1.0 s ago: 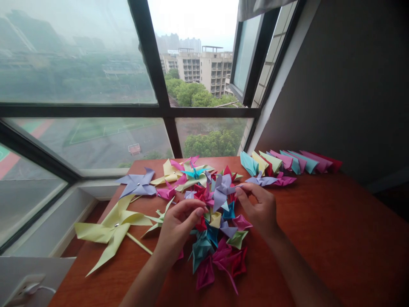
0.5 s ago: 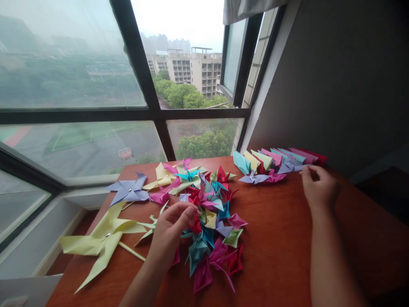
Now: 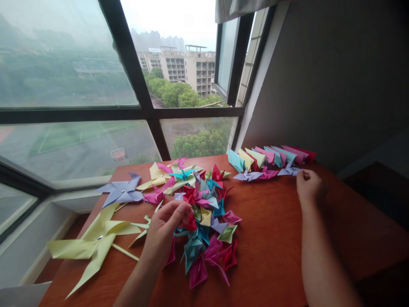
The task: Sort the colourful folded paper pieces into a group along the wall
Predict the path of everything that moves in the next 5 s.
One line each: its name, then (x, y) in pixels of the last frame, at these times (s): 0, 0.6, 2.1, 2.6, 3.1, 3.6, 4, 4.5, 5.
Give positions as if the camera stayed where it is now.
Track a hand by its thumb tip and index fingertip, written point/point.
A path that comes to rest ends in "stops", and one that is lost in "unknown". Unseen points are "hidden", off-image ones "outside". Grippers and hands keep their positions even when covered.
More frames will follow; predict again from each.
lavender paper crane: (289, 171) (281, 171) stops
lavender paper crane: (179, 197) (179, 197) (179, 197) (179, 197) (172, 198) (194, 206) (197, 211) (204, 223) (205, 229)
left hand: (188, 206)/(191, 211) (187, 206)/(191, 211) (155, 196)/(158, 196) (180, 209)/(184, 208) (162, 200)/(161, 198) (189, 208)/(185, 209) (194, 216)/(198, 213) (203, 227)/(202, 238) (194, 236)/(194, 246)
right hand: (301, 173)/(300, 171) (291, 172)/(290, 171) (253, 172)/(251, 168) (233, 184)/(228, 180) (227, 189)/(222, 187) (207, 214)/(201, 210) (207, 215)/(204, 215) (212, 223)/(213, 228) (226, 217)/(221, 223)

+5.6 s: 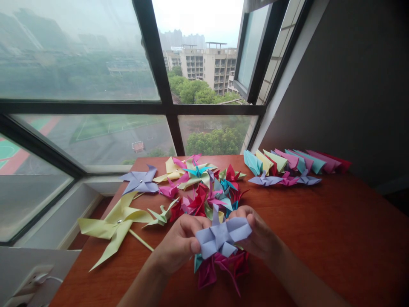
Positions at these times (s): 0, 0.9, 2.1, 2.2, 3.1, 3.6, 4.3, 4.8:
lavender paper crane: (221, 235) (225, 230) (222, 216) (220, 214) (220, 220) (216, 201) (220, 202) (222, 208)
left hand: (200, 246)/(201, 252) (213, 238)/(211, 248) (212, 222)/(212, 229) (212, 220)/(213, 227) (213, 226)/(211, 233) (207, 207)/(208, 213) (212, 211)/(212, 219) (215, 215)/(211, 225)
right hand: (251, 219)/(245, 229) (241, 225)/(242, 230) (231, 216)/(229, 221) (228, 216)/(226, 219) (231, 223)/(226, 218) (233, 216)/(232, 211) (234, 202)/(227, 213) (235, 198)/(236, 208)

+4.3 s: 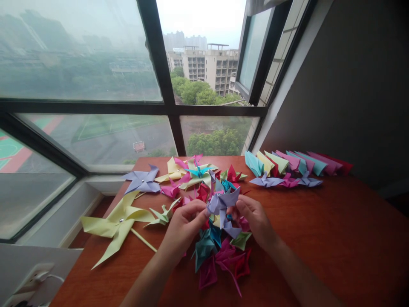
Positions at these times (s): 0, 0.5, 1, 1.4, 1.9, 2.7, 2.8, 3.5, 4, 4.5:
lavender paper crane: (221, 202) (223, 208) (223, 208) (218, 201) (231, 197) (339, 178) (335, 178) (330, 179) (330, 178) (323, 180)
right hand: (235, 202)/(229, 213) (237, 199)/(237, 209) (237, 199)/(239, 208) (240, 206)/(238, 212) (240, 202)/(236, 203) (344, 185)/(344, 184) (339, 184)/(338, 185) (332, 184)/(332, 183) (332, 185)/(332, 184) (338, 178)/(335, 173)

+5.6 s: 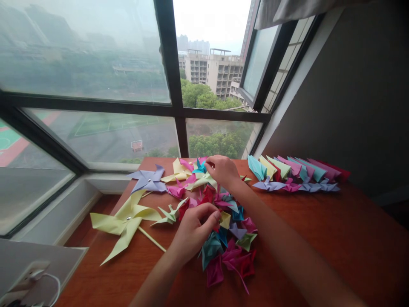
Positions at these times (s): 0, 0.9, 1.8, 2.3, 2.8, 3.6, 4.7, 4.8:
turquoise paper crane: (201, 167) (228, 221) (221, 205) (227, 206) (227, 208) (231, 206) stops
left hand: (222, 212)/(221, 222) (216, 208)/(217, 215) (219, 209)/(215, 211) (222, 214)/(220, 218) (221, 212)/(218, 220) (225, 223)/(221, 218) (215, 210)/(216, 216) (214, 208)/(215, 217)
right hand: (207, 164)/(207, 166) (239, 212)/(233, 213) (229, 205)/(225, 209) (233, 202)/(229, 206) (237, 198)/(232, 203) (241, 194)/(239, 200) (244, 190)/(242, 196) (243, 192)/(241, 197)

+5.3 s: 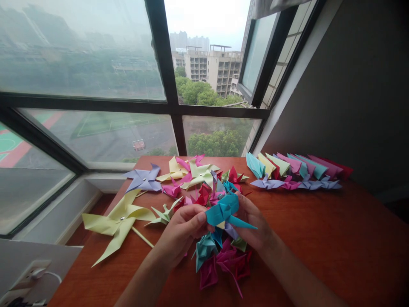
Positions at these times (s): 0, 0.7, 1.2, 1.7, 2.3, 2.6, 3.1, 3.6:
turquoise paper crane: (224, 211) (225, 206) (224, 212) (221, 203) (214, 196) (216, 198) (230, 187) (236, 193)
left hand: (208, 215)/(208, 225) (205, 211)/(206, 218) (203, 213)/(205, 220) (204, 205)/(208, 208) (203, 202)/(201, 207) (208, 205)/(207, 210) (206, 204)/(211, 214) (209, 206)/(212, 206)
right hand: (236, 193)/(232, 200) (241, 192)/(239, 200) (238, 196)/(241, 209) (239, 190)/(240, 203) (236, 205)/(233, 208) (227, 210)/(224, 208) (244, 192)/(243, 196) (252, 189)/(252, 192)

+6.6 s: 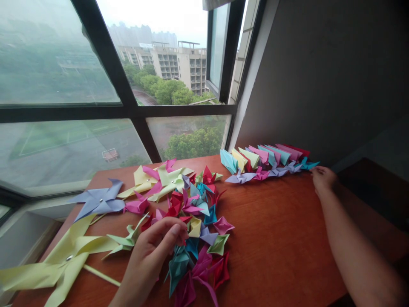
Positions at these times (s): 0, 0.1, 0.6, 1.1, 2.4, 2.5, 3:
left hand: (183, 226)/(187, 231) (182, 226)/(187, 231) (181, 225)/(186, 230) (172, 223)/(178, 226) (144, 211)/(146, 209) (140, 211)/(141, 209) (135, 210)/(134, 207)
right hand: (315, 165)/(316, 165) (310, 170)/(312, 168) (333, 170)/(334, 164) (221, 174)/(219, 173) (212, 197)/(207, 199) stops

